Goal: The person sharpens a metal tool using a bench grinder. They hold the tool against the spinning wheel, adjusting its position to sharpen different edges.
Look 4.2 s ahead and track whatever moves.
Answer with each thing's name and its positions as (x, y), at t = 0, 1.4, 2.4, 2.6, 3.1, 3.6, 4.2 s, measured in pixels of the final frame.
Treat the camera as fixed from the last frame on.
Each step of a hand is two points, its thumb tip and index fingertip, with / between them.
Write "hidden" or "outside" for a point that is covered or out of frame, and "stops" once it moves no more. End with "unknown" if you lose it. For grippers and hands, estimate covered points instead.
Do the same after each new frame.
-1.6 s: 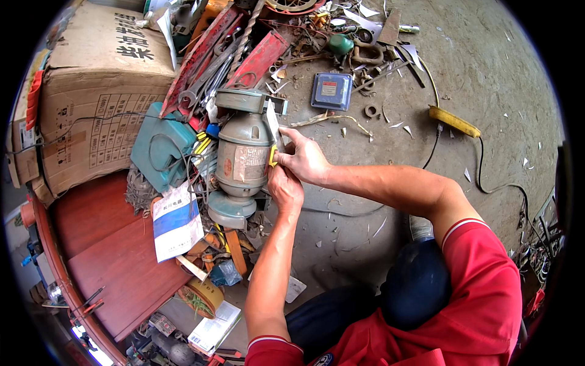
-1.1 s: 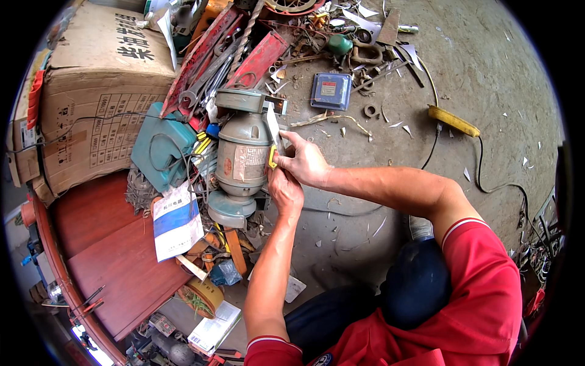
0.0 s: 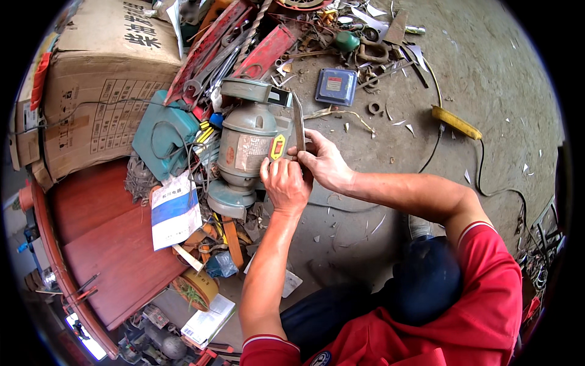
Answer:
flat metal blade: (300, 126) (277, 98) (280, 97) (278, 94) (278, 95) (279, 99) (280, 104)
left hand: (305, 163)/(297, 169) (281, 125)/(284, 140) (281, 121)/(286, 133) (280, 118)/(287, 131) (281, 120)/(286, 133) (282, 126)/(287, 138) (284, 132)/(287, 140)
right hand: (300, 153)/(295, 134) (270, 118)/(280, 116) (274, 113)/(284, 114) (273, 112)/(283, 111) (273, 115)/(284, 112) (275, 120)/(285, 117) (276, 127)/(286, 122)

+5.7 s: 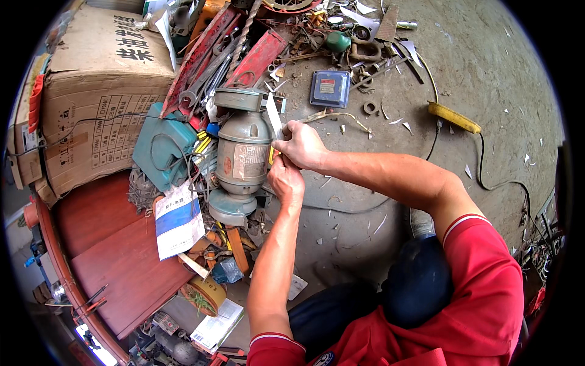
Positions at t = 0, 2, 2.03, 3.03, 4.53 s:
left hand: (286, 148)/(289, 153) (291, 157)/(295, 165) (291, 157)/(295, 165) (291, 160)/(293, 168) (288, 150)/(291, 156)

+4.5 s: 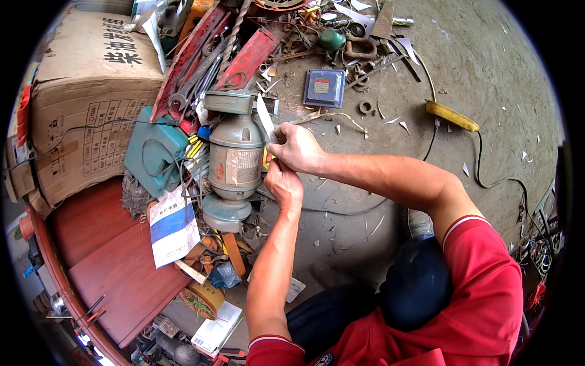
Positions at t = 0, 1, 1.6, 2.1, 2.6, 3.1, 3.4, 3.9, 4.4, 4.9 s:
flat metal blade: (268, 123) (269, 116) (268, 112) (267, 109) (262, 102) (265, 100) (264, 99) (264, 99) (264, 104) (265, 108)
left hand: (282, 153)/(285, 159) (282, 148)/(283, 151) (278, 143)/(282, 147) (272, 137)/(278, 143) (266, 130)/(274, 138) (265, 128)/(275, 134) (264, 126)/(275, 133) (265, 126)/(278, 132) (265, 132)/(275, 139) (265, 137)/(277, 142)
right hand: (270, 149)/(281, 139) (270, 143)/(279, 134) (268, 138)/(277, 132) (268, 132)/(273, 124) (265, 125)/(270, 116) (265, 122)/(273, 118) (264, 121)/(272, 118) (264, 121)/(274, 118) (265, 128)/(272, 124) (265, 133)/(273, 128)

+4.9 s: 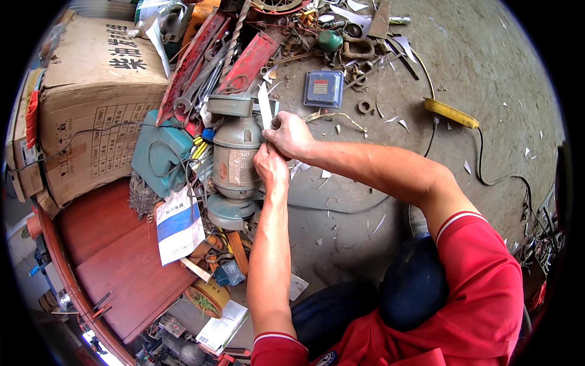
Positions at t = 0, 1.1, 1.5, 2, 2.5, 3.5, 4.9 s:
flat metal blade: (266, 110) (267, 118) (271, 125) (271, 131) (270, 133) (270, 134) (267, 119)
left hand: (267, 138)/(278, 142) (271, 147)/(278, 146) (276, 152)/(281, 150) (282, 159)/(287, 162) (282, 160)/(289, 163) (284, 163)/(287, 164) (279, 147)/(283, 151)
right hand: (266, 134)/(274, 129) (268, 144)/(277, 138) (272, 150)/(281, 143) (276, 155)/(284, 148) (275, 157)/(283, 150) (276, 159)/(284, 153) (272, 144)/(278, 137)

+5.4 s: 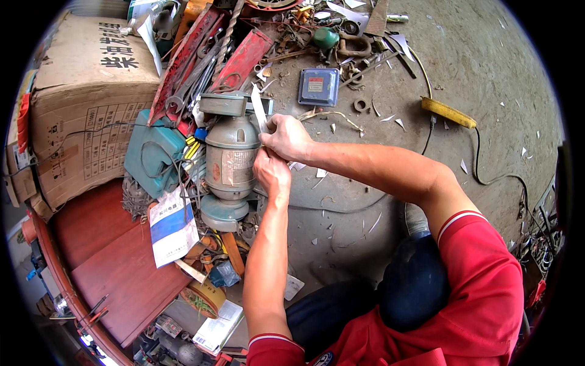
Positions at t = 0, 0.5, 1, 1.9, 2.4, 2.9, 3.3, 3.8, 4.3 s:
flat metal blade: (261, 113) (260, 106) (259, 105) (260, 114) (262, 121) (263, 128) (264, 132) (265, 136) (266, 131)
left hand: (269, 141)/(274, 146) (264, 134)/(270, 143) (262, 132)/(270, 142) (265, 143)/(271, 148) (269, 152)/(274, 155) (278, 159)/(280, 164) (279, 162)/(280, 165) stops
right hand: (264, 138)/(270, 133) (260, 129)/(267, 127) (258, 128)/(266, 126) (261, 139)/(270, 134) (265, 147)/(273, 140) (270, 155)/(276, 147) (270, 159)/(276, 150) stops

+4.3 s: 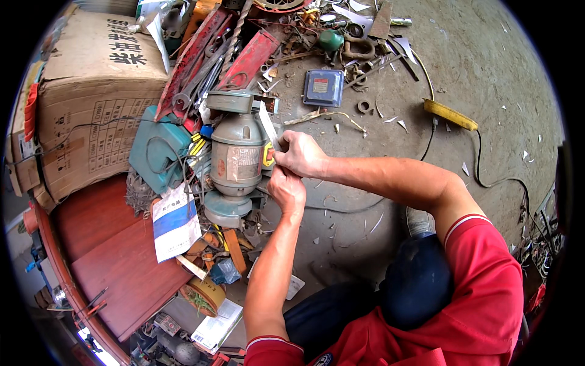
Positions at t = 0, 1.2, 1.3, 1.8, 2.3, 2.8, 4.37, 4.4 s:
flat metal blade: (271, 130) (268, 111) (268, 109) (265, 103) (266, 123) (287, 142) (281, 135) (280, 133)
left hand: (287, 160)/(286, 160) (274, 140)/(279, 144) (272, 138)/(279, 143) (269, 132)/(277, 139) (278, 154)/(279, 155) (299, 180)/(288, 192) (291, 169)/(304, 172) (288, 166)/(302, 168)
right hand: (276, 155)/(283, 149) (269, 136)/(277, 131) (269, 134)/(277, 130) (265, 126)/(275, 122) (270, 148)/(278, 144) (294, 169)/(285, 169) (288, 157)/(293, 155) (286, 155)/(292, 153)

